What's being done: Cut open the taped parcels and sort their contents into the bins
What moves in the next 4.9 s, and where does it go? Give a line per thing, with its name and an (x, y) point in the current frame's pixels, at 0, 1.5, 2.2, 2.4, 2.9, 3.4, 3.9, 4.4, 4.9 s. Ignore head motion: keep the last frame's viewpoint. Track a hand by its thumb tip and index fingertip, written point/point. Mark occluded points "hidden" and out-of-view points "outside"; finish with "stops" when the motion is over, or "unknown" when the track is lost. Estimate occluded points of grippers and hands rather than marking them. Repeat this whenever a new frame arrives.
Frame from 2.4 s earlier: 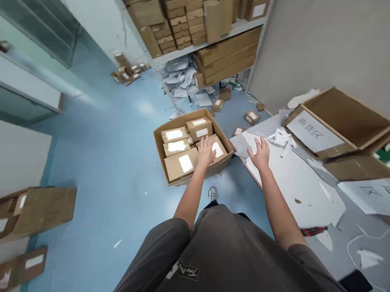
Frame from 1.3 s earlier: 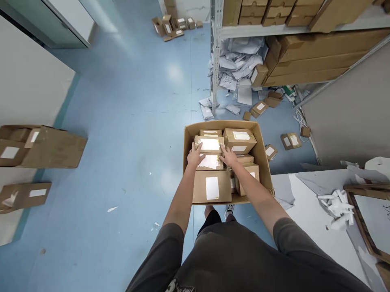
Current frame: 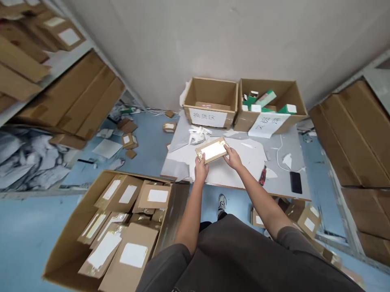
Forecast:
small taped cardboard parcel with white label: (212, 151) (223, 156) (225, 153) (225, 148) (226, 148) (225, 157) (225, 152) (226, 154) (225, 148)
left hand: (206, 165)/(204, 154) (217, 171)/(219, 161) (220, 148)/(219, 143) (219, 144)/(215, 139) (221, 157)/(223, 148) (222, 150)/(220, 142) (223, 169)/(222, 154) (221, 156)/(222, 148) (220, 143)/(217, 139)
right hand: (225, 157)/(224, 146) (225, 172)/(226, 162) (229, 147)/(231, 142) (231, 146)/(233, 140) (230, 157)/(230, 150) (231, 149)/(231, 143) (230, 166)/(230, 155) (230, 155)/(230, 149) (231, 145)/(234, 139)

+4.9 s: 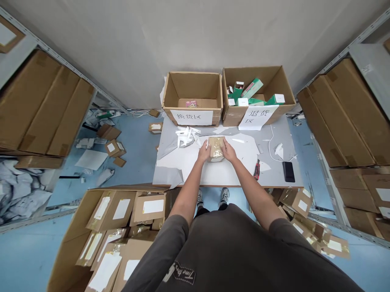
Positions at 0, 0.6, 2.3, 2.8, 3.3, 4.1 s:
small taped cardboard parcel with white label: (216, 149) (217, 160) (214, 157) (216, 153) (214, 157) (211, 155)
left hand: (210, 145)/(206, 140) (212, 153)/(211, 147) (210, 174)/(207, 160) (214, 170)/(208, 158) (213, 173)/(210, 158) (209, 172)/(203, 158)
right hand: (222, 145)/(224, 138) (223, 152)/(221, 147) (221, 172)/(221, 160) (218, 169)/(214, 161) (218, 170)/(219, 157) (212, 173)/(206, 165)

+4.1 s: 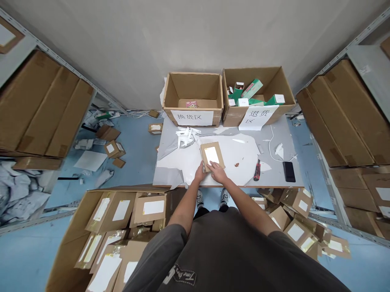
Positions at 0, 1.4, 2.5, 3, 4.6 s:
red and black utility knife: (257, 170) (257, 170) (226, 153) (214, 146) (223, 173)
left hand: (210, 173)/(203, 159) (216, 170)/(215, 157) (214, 161)/(209, 150) (208, 152)/(206, 143) (208, 153)/(205, 145)
right hand: (213, 174)/(207, 165) (221, 169)/(221, 158) unknown

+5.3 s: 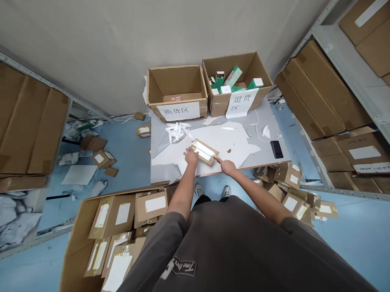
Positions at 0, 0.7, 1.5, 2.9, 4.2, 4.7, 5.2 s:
small taped cardboard parcel with white label: (204, 152) (210, 155) (196, 160) stops
red and black utility knife: (219, 161) (234, 159) (220, 162) (223, 162) (217, 158) (216, 155) (220, 153)
left hand: (197, 152)/(190, 148) (210, 163)/(214, 154) (206, 167)/(202, 155) (206, 161)/(203, 155) (203, 159)/(204, 154) (203, 159)/(204, 155) (205, 164)/(202, 150)
right hand: (223, 167)/(217, 160) (234, 162)/(231, 156) (219, 161)/(218, 157) (221, 160)/(221, 162) (219, 160)/(216, 156) (218, 158)/(216, 154) (221, 155)/(220, 151)

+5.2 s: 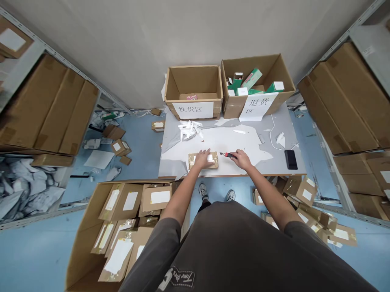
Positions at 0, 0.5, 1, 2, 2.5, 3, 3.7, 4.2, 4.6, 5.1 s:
small taped cardboard parcel with white label: (203, 161) (201, 157) (204, 158) (206, 153) (205, 153) (206, 155) stops
red and black utility knife: (229, 155) (231, 149) (233, 152) (233, 156) (227, 158) (227, 158) (228, 165) (237, 163) (229, 161) (229, 158)
left hand: (213, 164)/(210, 150) (209, 160)/(200, 149) (200, 167)/(211, 158) (217, 163)/(217, 154) (216, 162)/(216, 154) (215, 163)/(216, 156) (215, 164)/(216, 156) (214, 157)/(217, 149) stops
right hand: (230, 157)/(229, 153) (234, 145)/(232, 146) (236, 148)/(233, 149) (234, 151)/(233, 153) (227, 158)/(226, 159) (225, 157)/(227, 160) (226, 164)/(226, 167) (238, 157)/(235, 160) (229, 162)/(229, 159) (228, 159)/(228, 156)

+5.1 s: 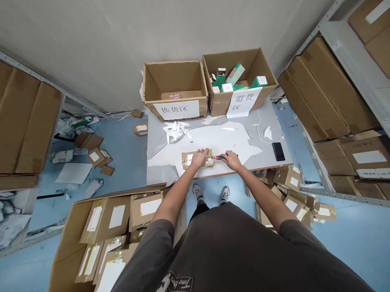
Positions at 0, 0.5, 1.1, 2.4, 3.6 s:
red and black utility knife: (221, 157) (222, 155) (242, 157) stops
left hand: (205, 157)/(208, 151) (206, 159)/(208, 154) (207, 161)/(206, 155) (191, 155)/(189, 153) (202, 174)/(202, 170)
right hand: (220, 159)/(219, 156) (221, 156)/(220, 153) (243, 152)/(242, 156) (196, 163)/(198, 156) (202, 153)/(203, 145)

